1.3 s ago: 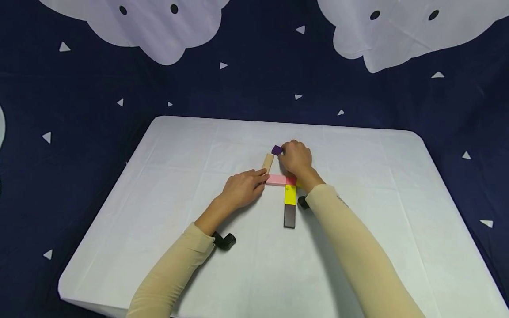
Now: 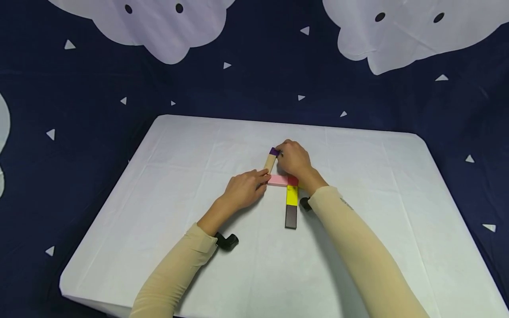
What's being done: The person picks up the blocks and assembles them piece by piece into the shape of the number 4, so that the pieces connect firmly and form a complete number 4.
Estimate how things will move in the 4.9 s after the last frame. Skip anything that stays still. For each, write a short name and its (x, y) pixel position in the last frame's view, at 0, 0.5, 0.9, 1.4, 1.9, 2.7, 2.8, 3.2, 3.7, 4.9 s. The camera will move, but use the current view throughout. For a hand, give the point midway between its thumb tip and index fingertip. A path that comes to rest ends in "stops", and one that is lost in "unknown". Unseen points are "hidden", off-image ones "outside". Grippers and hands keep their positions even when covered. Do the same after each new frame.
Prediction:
right hand: (279, 152) (279, 152) (286, 149) (290, 164) (290, 187) (290, 192) stops

